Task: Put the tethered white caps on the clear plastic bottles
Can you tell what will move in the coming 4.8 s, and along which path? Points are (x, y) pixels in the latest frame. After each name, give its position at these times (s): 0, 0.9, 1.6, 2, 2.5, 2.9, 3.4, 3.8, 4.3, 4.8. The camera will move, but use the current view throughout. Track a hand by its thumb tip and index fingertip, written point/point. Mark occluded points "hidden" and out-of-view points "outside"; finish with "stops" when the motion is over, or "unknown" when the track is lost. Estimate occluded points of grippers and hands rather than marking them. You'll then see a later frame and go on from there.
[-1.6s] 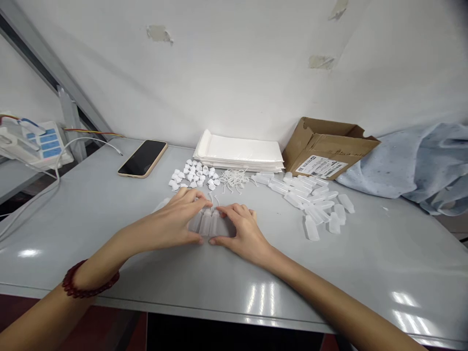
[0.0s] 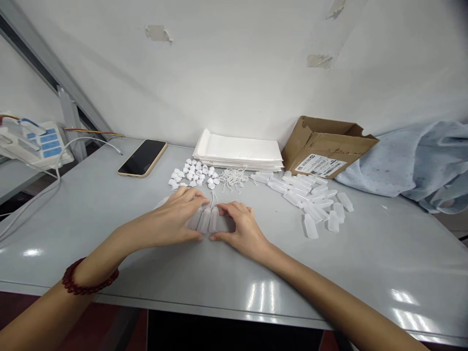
clear plastic bottle: hidden hidden (279, 188) (279, 184) (276, 186) (271, 190) (262, 201) (261, 204) (259, 206) (260, 209)
tethered white cap: hidden hidden hidden (227, 172) (236, 179) (237, 184) (251, 191) (254, 196) (255, 198) (261, 195)
left hand: (203, 235)/(211, 206) (217, 226)/(217, 199) (223, 178)/(222, 185) (230, 167)/(229, 169) (237, 182)/(239, 186) (237, 185)/(239, 190) (246, 192)/(250, 194) (249, 199)/(255, 201) (253, 200)/(255, 199) (251, 205)/(265, 200)
right hand: (210, 237)/(214, 209) (226, 223)/(230, 198) (282, 193)/(273, 187) (282, 190)/(276, 180) (281, 192)/(272, 179) (273, 196)/(268, 187) (264, 208)/(258, 198) (262, 211)/(256, 191) (260, 214)/(252, 194) (264, 209)/(256, 193)

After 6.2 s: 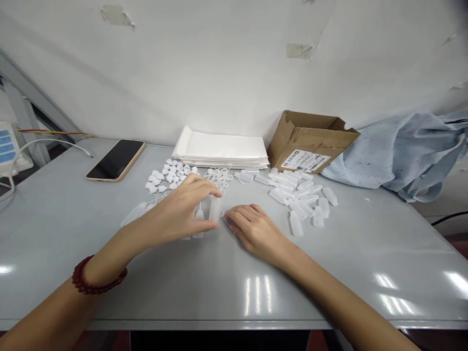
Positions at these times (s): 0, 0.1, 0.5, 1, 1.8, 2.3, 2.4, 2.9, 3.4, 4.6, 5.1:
clear plastic bottle: (215, 210) (214, 215) (213, 219) (213, 227) (232, 222) (228, 227) (227, 227) (229, 226) (232, 227) (211, 225) (221, 222)
tethered white cap: (216, 196) (216, 202) (215, 206) (216, 215) (234, 206) (230, 213) (229, 212) (232, 211) (233, 213) (212, 212) (222, 207)
tethered white cap: (223, 215) (227, 211) (232, 207) (242, 198) stops
left hand: (219, 224)/(221, 199) (217, 229)/(221, 205) (215, 234)/(220, 212) (214, 239)/(222, 222) (235, 235)/(237, 204) (228, 234)/(234, 210) (228, 233)/(232, 211) (231, 233)/(236, 211) (230, 233)/(234, 212) (209, 231)/(211, 215) (219, 232)/(224, 209)
right hand: (232, 225)/(224, 222) (234, 223)/(226, 221) (241, 217)/(239, 219) (228, 228)/(222, 222) (236, 209)/(228, 203) (227, 218)/(225, 208) (227, 217)/(222, 207) (235, 208)/(220, 215) (231, 211)/(230, 215) (219, 235)/(211, 216) (228, 216)/(221, 207)

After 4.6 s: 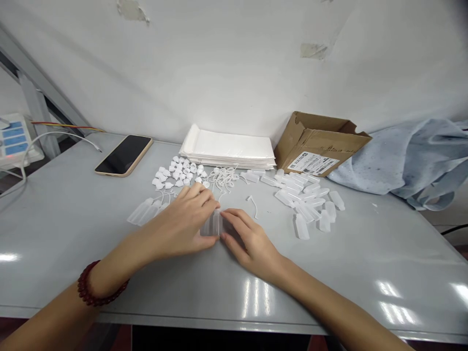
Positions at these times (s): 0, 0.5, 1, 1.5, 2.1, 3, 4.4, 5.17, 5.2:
clear plastic bottle: (216, 224) (227, 221) (238, 224) (233, 234) (235, 231) (235, 223) (260, 230) stops
tethered white cap: (218, 211) (228, 207) (238, 208) (229, 219) (232, 216) (232, 214) (260, 226) stops
left hand: (214, 229)/(217, 214) (224, 231)/(230, 209) (234, 237)/(239, 207) (227, 201)/(227, 211) (230, 208)/(224, 189) (227, 211)/(228, 219) (225, 210)/(227, 217) (232, 218)/(230, 227) (232, 218)/(231, 227)
right hand: (225, 234)/(217, 215) (235, 216)/(228, 206) (239, 212)/(234, 207) (226, 230)/(228, 221) (230, 223)/(228, 217) (232, 223)/(227, 217) (237, 216)/(241, 209) (239, 214)/(235, 221) (239, 214)/(235, 221)

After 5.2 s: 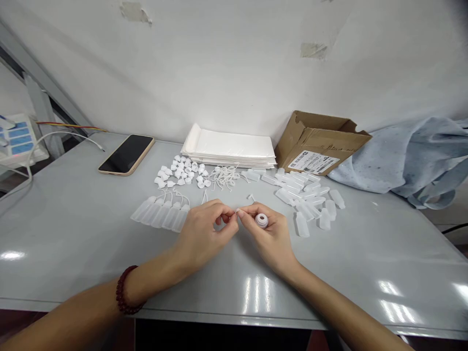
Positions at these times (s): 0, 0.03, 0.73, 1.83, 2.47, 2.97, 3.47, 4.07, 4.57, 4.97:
clear plastic bottle: (262, 223) (262, 223) (264, 212) (265, 217) (266, 223) (271, 208) (266, 212) (262, 217) (260, 219) (259, 222)
tethered white cap: (262, 219) (262, 220) (267, 206) (267, 210) (262, 221) (274, 199) (269, 205) (266, 211) stops
left hand: (233, 216)/(232, 224) (233, 215)/(233, 224) (233, 210)/(235, 220) (237, 214)/(235, 218) (241, 224)/(234, 227) (222, 195)/(221, 195) (238, 225)/(241, 225) (236, 214)/(244, 209) (237, 217)/(246, 210) (234, 219)/(246, 216)
right hand: (240, 211)/(236, 218) (240, 211)/(236, 218) (242, 208)/(239, 218) (241, 215)/(242, 221) (252, 226)/(248, 229) (253, 202)/(256, 209) (251, 203)/(253, 209) (242, 211)/(237, 214) (243, 211)/(240, 214) (245, 213)/(245, 219)

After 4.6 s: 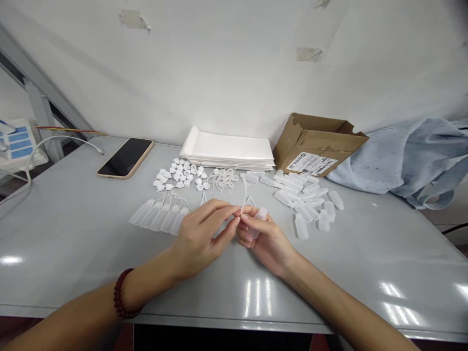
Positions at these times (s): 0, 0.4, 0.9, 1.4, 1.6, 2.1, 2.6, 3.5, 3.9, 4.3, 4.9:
clear plastic bottle: (258, 221) (257, 224) (256, 223) (248, 231) (248, 232) (244, 231) (244, 228) (234, 222) (238, 220) (225, 223) (215, 222)
tethered white cap: (263, 212) (261, 211) (255, 214) (243, 224) (243, 226) (241, 227) (242, 225) (231, 216) (238, 207) (226, 211) (217, 210)
left hand: (235, 219)/(244, 213) (232, 221)/(244, 219) (229, 210)/(234, 214) (240, 225)/(245, 219) (242, 228)/(246, 225) (246, 233)/(244, 228) (243, 229)/(246, 227) (236, 222)/(231, 217) (233, 224)/(243, 203) (230, 231)/(229, 216) (221, 232)/(216, 216)
right hand: (241, 213)/(238, 217) (243, 215)/(244, 222) (233, 220)/(230, 220) (232, 228)/(230, 229) (235, 230)/(229, 225) (240, 231)/(233, 224) (240, 230)/(231, 217) (233, 227)/(226, 218) (236, 215)/(234, 210) (230, 218)/(228, 212) (221, 234)/(217, 210)

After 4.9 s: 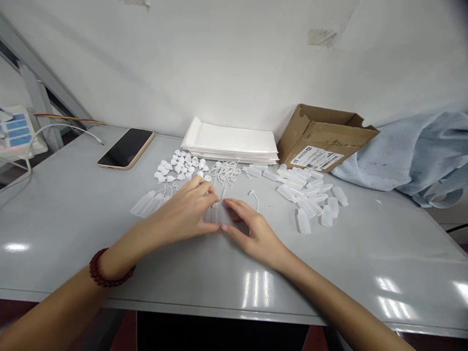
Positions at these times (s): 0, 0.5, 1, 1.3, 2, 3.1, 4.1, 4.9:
tethered white cap: (252, 192) (252, 192) (252, 192) (252, 192) (252, 192) (241, 181) (248, 192) (257, 199)
clear plastic bottle: (287, 193) (287, 193) (287, 193) (287, 193) (287, 192) (265, 190) (259, 204) (259, 213)
left hand: (223, 225)/(218, 209) (216, 226)/(216, 209) (211, 229)/(214, 210) (212, 231)/(213, 211) (231, 197)/(234, 191) (247, 186)/(240, 186) (251, 197)/(251, 195) (249, 202)/(255, 193)
right hand: (223, 227)/(218, 203) (222, 228)/(218, 207) (219, 233)/(213, 215) (224, 227)/(219, 213) (284, 193)/(279, 186) (270, 191)/(267, 191) (261, 197)/(250, 202) (258, 202)/(249, 198)

